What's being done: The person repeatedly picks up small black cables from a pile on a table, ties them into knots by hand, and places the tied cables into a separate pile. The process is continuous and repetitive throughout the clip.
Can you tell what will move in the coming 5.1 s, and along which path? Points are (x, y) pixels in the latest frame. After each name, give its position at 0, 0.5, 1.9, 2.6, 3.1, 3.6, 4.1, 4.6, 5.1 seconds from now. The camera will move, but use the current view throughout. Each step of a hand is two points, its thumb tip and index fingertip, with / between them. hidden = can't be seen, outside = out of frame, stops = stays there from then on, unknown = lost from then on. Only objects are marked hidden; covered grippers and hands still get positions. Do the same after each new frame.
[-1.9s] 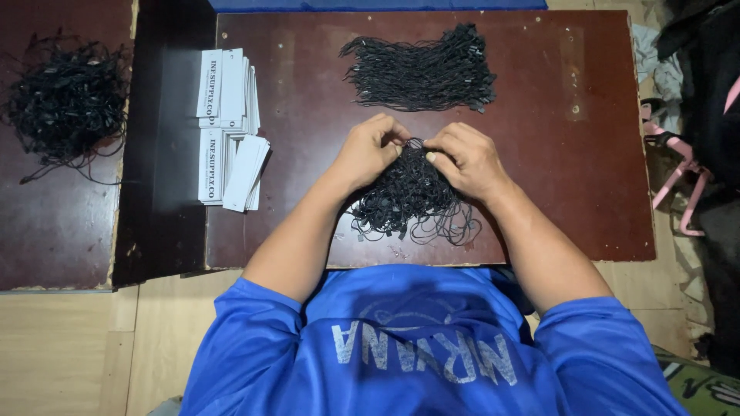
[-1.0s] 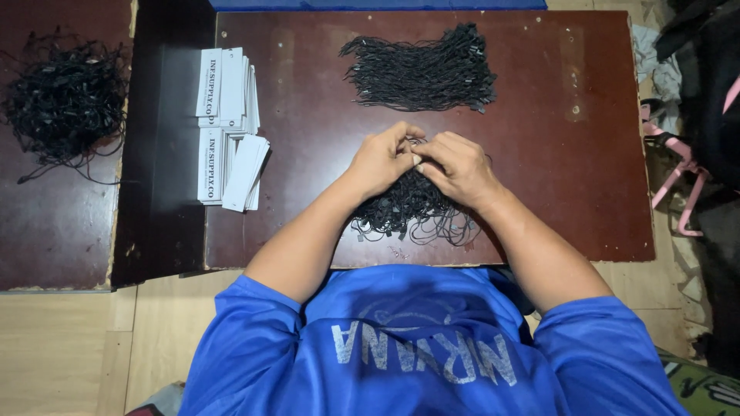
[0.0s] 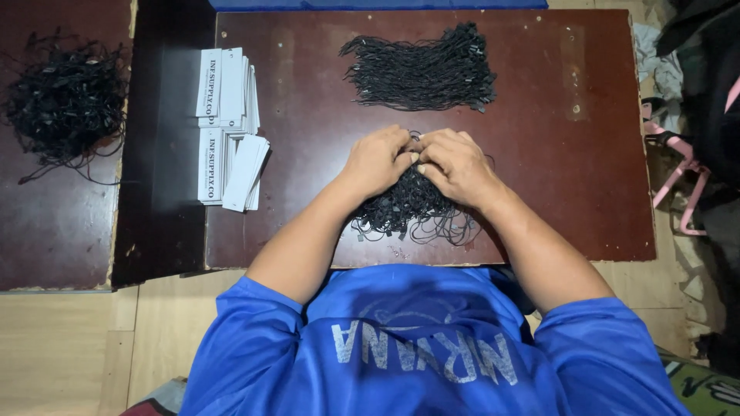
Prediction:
left hand: (411, 155)/(408, 148) (419, 169)/(414, 151) (420, 156)/(410, 151) (417, 167)/(414, 157) (422, 158)/(409, 158) (417, 158)/(415, 152) stops
right hand: (421, 169)/(425, 162) (433, 147)/(436, 144) (427, 156)/(426, 147) (431, 150)/(429, 142) (426, 158)/(432, 153) (428, 155)/(425, 144) stops

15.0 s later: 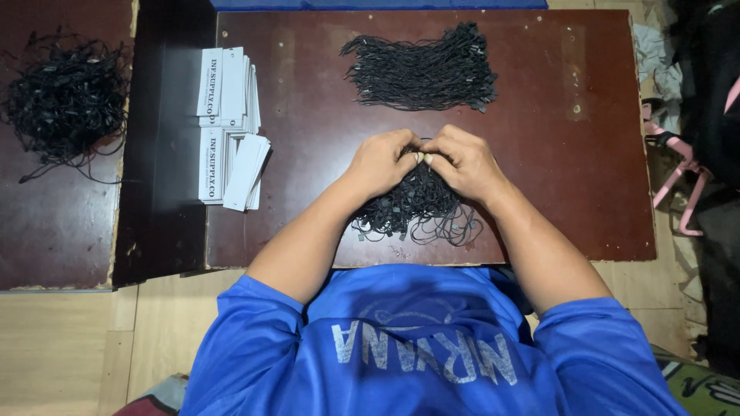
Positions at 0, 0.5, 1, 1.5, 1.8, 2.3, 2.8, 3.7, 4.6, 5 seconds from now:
thin black cable: (420, 154) (420, 153) (421, 149) (421, 143) (418, 141) (431, 144) (426, 150) (442, 125) (423, 126) (447, 125)
left hand: (417, 157)/(418, 145) (417, 158)/(418, 146) (413, 155)/(418, 144) (417, 154)/(413, 150) (413, 140)/(405, 135) (410, 162)/(421, 151) (427, 163)/(430, 143) (400, 135)/(397, 137) (394, 122)/(385, 123) (408, 144)/(402, 139)
right hand: (428, 158)/(426, 149) (428, 158)/(426, 149) (431, 155)/(427, 148) (432, 151)/(430, 140) (435, 150)/(434, 143) (440, 147)/(437, 139) (432, 156)/(434, 154) (493, 120)/(487, 117) (456, 132)/(455, 128) (487, 113)/(486, 108)

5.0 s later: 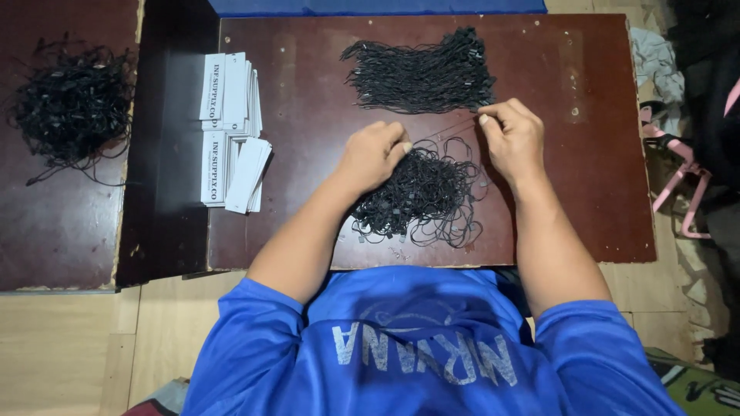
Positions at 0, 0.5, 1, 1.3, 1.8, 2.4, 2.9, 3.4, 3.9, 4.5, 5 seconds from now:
thin black cable: (445, 128) (425, 124) (418, 124) (422, 123) (427, 112) (422, 114) (422, 114) hidden hidden hidden hidden
left hand: (407, 147)/(401, 142) (379, 122)/(370, 118) (361, 121)/(364, 115) (371, 137)/(369, 134) (382, 139)/(368, 104) (402, 150)/(410, 143) (397, 163)/(394, 157) (410, 150)/(408, 145) (412, 154)/(416, 150) (424, 161)/(423, 164) (409, 151)/(404, 152)
right hand: (485, 116)/(484, 111) (479, 120)/(479, 113) (485, 122)/(477, 115) (484, 125)/(476, 125) (486, 122)/(480, 114) (428, 170)/(427, 157) (430, 167)/(429, 163) (426, 166)/(432, 161) (424, 159)/(430, 156) (447, 142)/(450, 139) (435, 148)/(434, 143)

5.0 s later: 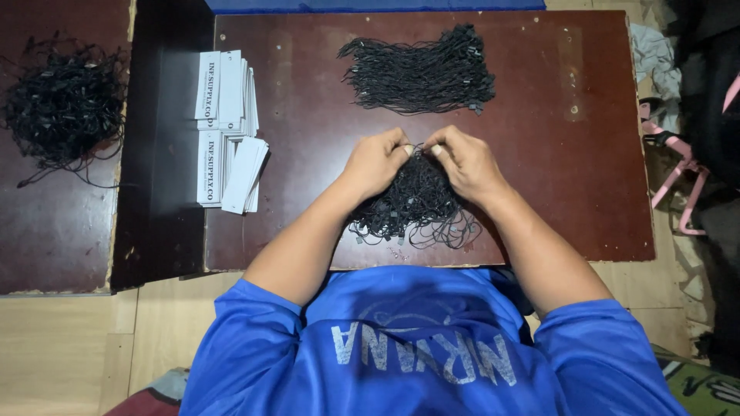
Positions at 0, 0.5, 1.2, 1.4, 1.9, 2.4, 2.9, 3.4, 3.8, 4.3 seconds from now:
thin black cable: (420, 147) (423, 137) (436, 150) (429, 153) (437, 134) (435, 113) (424, 126) (425, 120) stops
left hand: (408, 150)/(404, 150) (391, 127)/(392, 136) (428, 166)/(426, 152) (431, 178)/(424, 160) (409, 143)/(407, 148) (386, 124)/(379, 129) (372, 124)/(365, 123) (366, 126)/(367, 124) (368, 126)/(365, 125) (404, 152)/(405, 141)
right hand: (434, 146)/(433, 142) (462, 127)/(461, 125) (448, 142)/(446, 136) (438, 154)/(436, 147) (466, 125)/(467, 120) (492, 108)/(492, 103) (479, 120)/(479, 115) (495, 120)/(485, 118) (489, 123)/(480, 120) (458, 137)/(453, 130)

